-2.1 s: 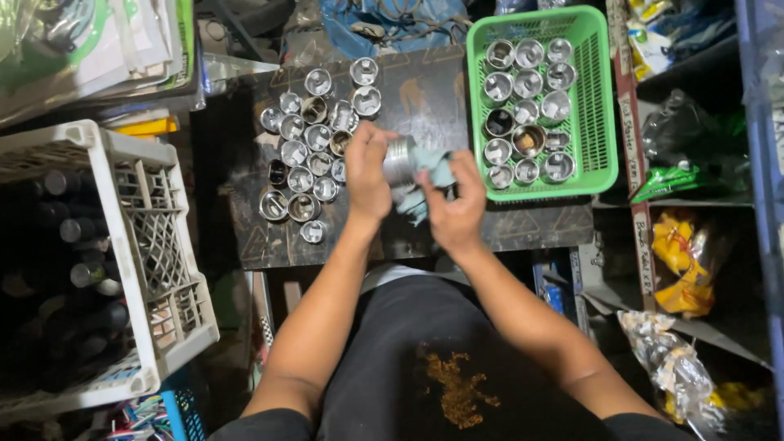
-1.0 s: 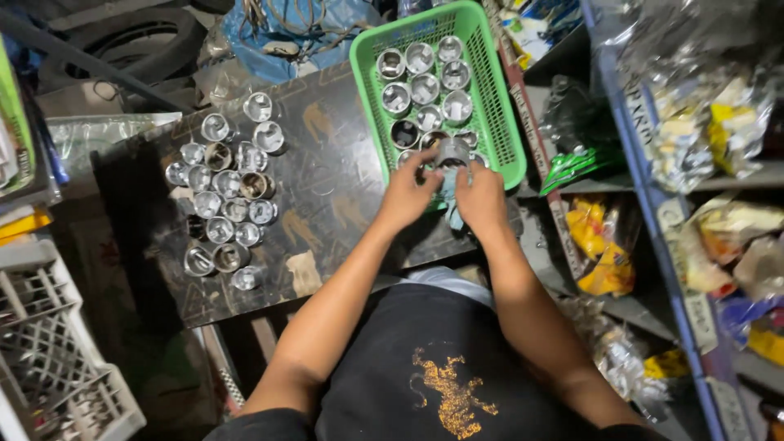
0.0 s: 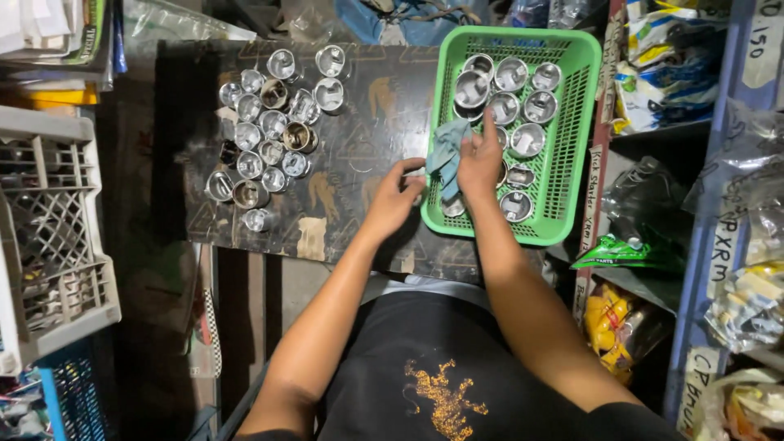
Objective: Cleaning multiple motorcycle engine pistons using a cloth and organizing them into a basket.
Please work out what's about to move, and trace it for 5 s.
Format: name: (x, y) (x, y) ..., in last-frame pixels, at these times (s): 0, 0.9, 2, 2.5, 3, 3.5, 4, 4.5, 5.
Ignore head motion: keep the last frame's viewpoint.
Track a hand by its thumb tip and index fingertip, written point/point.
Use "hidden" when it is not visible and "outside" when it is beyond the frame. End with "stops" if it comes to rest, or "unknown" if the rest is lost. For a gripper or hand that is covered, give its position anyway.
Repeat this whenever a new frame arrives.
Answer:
light blue-green cloth: (448, 153) (265, 205) (298, 174) (337, 196) (368, 181) (354, 177) (309, 183) (282, 188) (293, 192)
silver metal piston: (256, 220) (247, 213) (314, 173) (348, 174) (361, 176) (350, 174) (323, 157) (305, 164) (319, 174)
left hand: (422, 185)/(422, 164) (237, 229)/(221, 218) (274, 185)/(278, 176) (303, 199)/(302, 193) (339, 197)/(335, 198) (330, 196)/(325, 198) (267, 174)/(272, 183) (255, 185)/(237, 144) (273, 210)/(265, 160)
right hand: (467, 143)/(492, 110) (262, 205)/(267, 195) (296, 184)/(300, 154) (340, 177)/(345, 180) (364, 194)/(366, 174) (353, 184)/(355, 171) (312, 168)/(317, 133) (272, 173)/(277, 144) (278, 172)/(282, 166)

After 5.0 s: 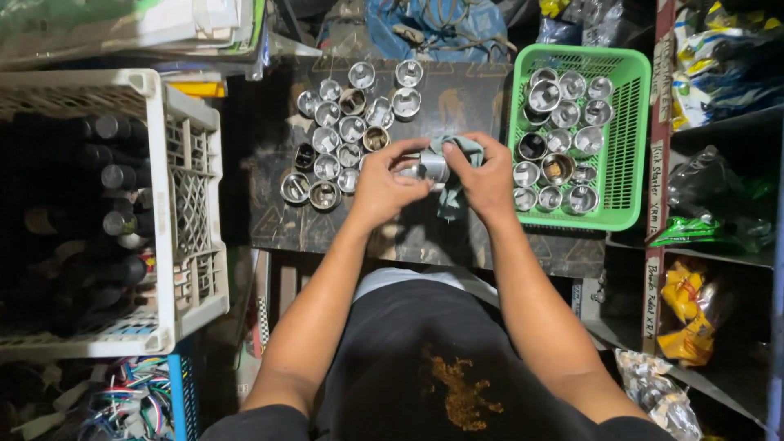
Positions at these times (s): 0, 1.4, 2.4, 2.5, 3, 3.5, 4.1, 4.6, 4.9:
light blue-green cloth: (458, 169) (450, 176) (474, 179) (483, 180) (565, 181) (578, 190) (585, 163) (503, 204) (503, 213)
silver metal piston: (430, 167) (429, 157) (457, 166) (464, 165) (536, 169) (575, 169) (542, 158) (485, 169) (491, 170)
left hand: (430, 188)/(423, 143) (432, 160)/(423, 136) (461, 176)/(454, 147) (474, 182)/(465, 148) (557, 186)/(541, 139) (602, 187)/(594, 151) (558, 181)/(548, 135) (505, 192)/(506, 147) (519, 187)/(523, 138)
right hand: (446, 151)/(448, 146) (442, 164)/(445, 141) (475, 171)/(474, 158) (484, 170)/(482, 157) (558, 181)/(562, 149) (584, 169)/(578, 155) (595, 156)/(647, 111) (509, 175)/(486, 177) (508, 187)/(498, 206)

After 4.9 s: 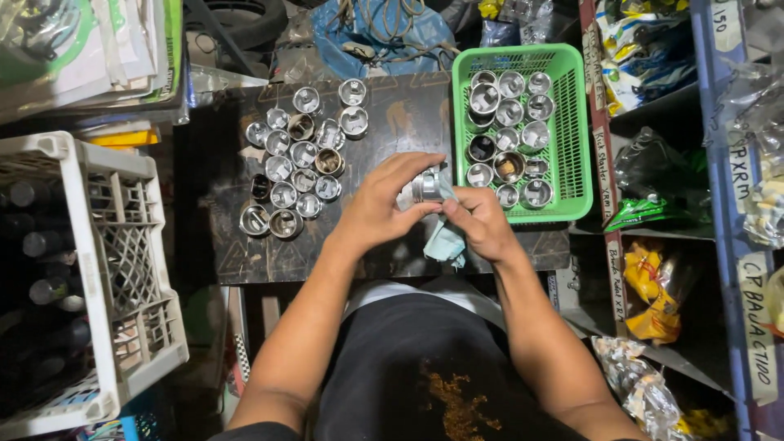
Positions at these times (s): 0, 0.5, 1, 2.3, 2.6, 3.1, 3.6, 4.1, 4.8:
light blue-green cloth: (446, 229) (488, 203) (555, 159) (537, 167) (514, 167) (518, 189) (547, 166) (530, 172) (519, 182)
silver metal piston: (423, 190) (492, 161) (544, 160) (522, 140) (504, 156) (501, 168) (510, 135) (519, 134) (505, 138)
left hand: (446, 206)/(442, 158) (497, 184)/(495, 138) (532, 192)/(530, 140) (521, 167)/(511, 118) (509, 180)/(508, 130) (487, 126)/(504, 136) (483, 129)/(490, 112) (487, 130)/(485, 133) (498, 154)/(471, 135)
right hand: (446, 203)/(441, 222) (486, 173)/(485, 195) (586, 135)/(564, 139) (542, 148)/(529, 126) (503, 175)/(505, 152) (510, 178)/(503, 170) (550, 148)/(547, 144) (533, 158)/(529, 163) (519, 167)/(509, 151)

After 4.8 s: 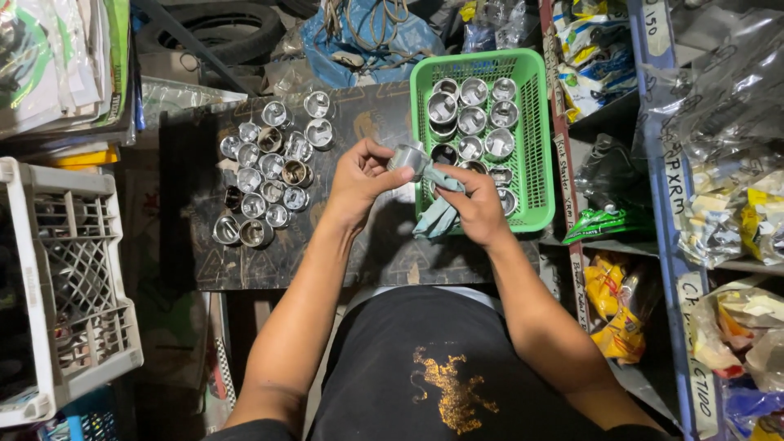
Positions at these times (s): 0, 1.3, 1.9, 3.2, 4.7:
light blue-green cloth: (439, 202) (479, 175) (495, 123) (318, 227) (464, 149)
silver metal piston: (408, 162) (471, 137) (492, 90) (477, 90) (477, 90)
silver metal piston: (295, 198) (295, 198) (295, 198) (318, 184) (412, 162)
left hand: (414, 175)/(392, 155) (480, 142)/(466, 126) (498, 89)/(486, 74) (283, 246)/(289, 240) (421, 185)/(395, 148)
right hand: (437, 188)/(428, 171) (491, 138)/(486, 129) (495, 100)/(494, 102) (304, 219)/(294, 199) (494, 135)/(499, 108)

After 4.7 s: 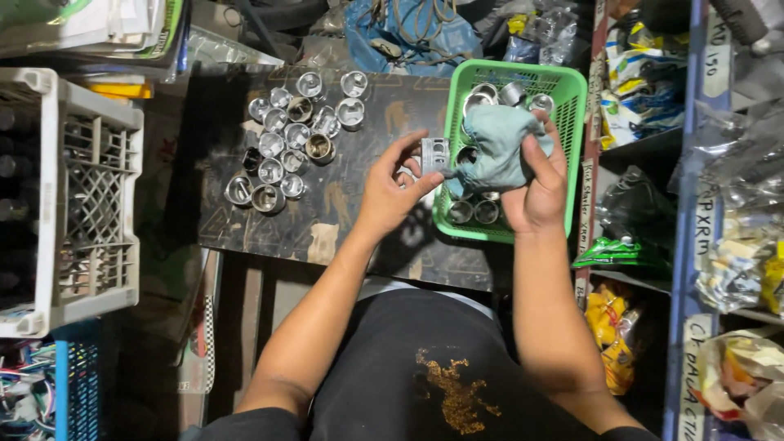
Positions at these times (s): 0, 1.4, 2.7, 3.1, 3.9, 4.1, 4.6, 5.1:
light blue-green cloth: (496, 147) (421, 165) (497, 206) (488, 209) (479, 189) (459, 202) (483, 186) (534, 202)
silver metal piston: (434, 156) (371, 176) (471, 230) (465, 231) (422, 212) (427, 209) (458, 206) (504, 222)
left hand: (444, 176)/(424, 134) (392, 221)/(365, 153) (501, 254)/(484, 220) (494, 254)/(476, 221) (444, 236)/(452, 201) (443, 237)/(441, 198) (476, 234)/(470, 205) (530, 242)/(523, 215)
right hand: (530, 138)/(539, 112) (437, 155)/(437, 151) (486, 232)/(483, 182) (476, 237)/(471, 194) (512, 176)/(486, 160) (475, 191)/(453, 166) (455, 199)/(457, 174) (518, 238)/(504, 178)

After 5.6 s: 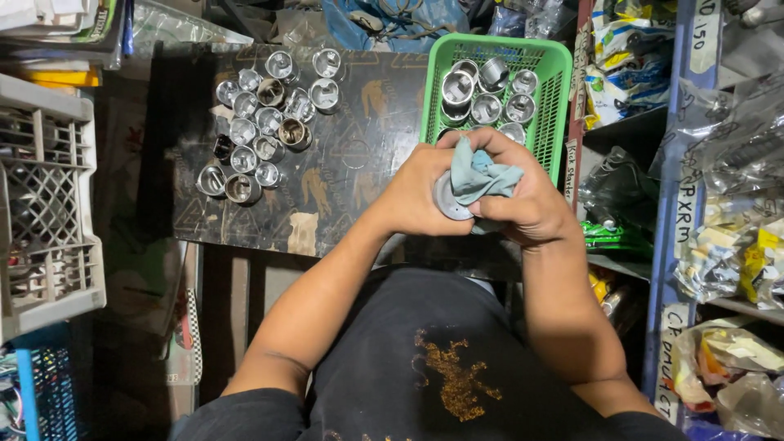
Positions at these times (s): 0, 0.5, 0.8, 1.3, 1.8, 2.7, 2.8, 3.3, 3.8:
light blue-green cloth: (480, 176) (470, 165) (499, 175) (521, 161) (454, 140) (509, 159) (512, 160) (499, 177) (475, 141)
silver metal piston: (454, 195) (443, 184) (443, 187) (435, 191) (444, 185) (465, 157) (462, 143) (484, 137) (482, 101)
left hand: (473, 219)/(468, 193) (464, 213)/(462, 181) (463, 215)/(478, 181) (456, 217)/(472, 185) (461, 216)/(458, 159) (484, 185)/(462, 141) (483, 166)/(460, 125) (486, 157)/(488, 112) (428, 156)/(431, 142)
right hand: (469, 207)/(466, 154) (467, 198)/(447, 133) (508, 145)/(506, 142) (598, 131)/(533, 143) (453, 149)/(451, 138) (499, 150)/(507, 151) (513, 146)/(515, 147) (480, 144)/(483, 143) (491, 108)/(481, 123)

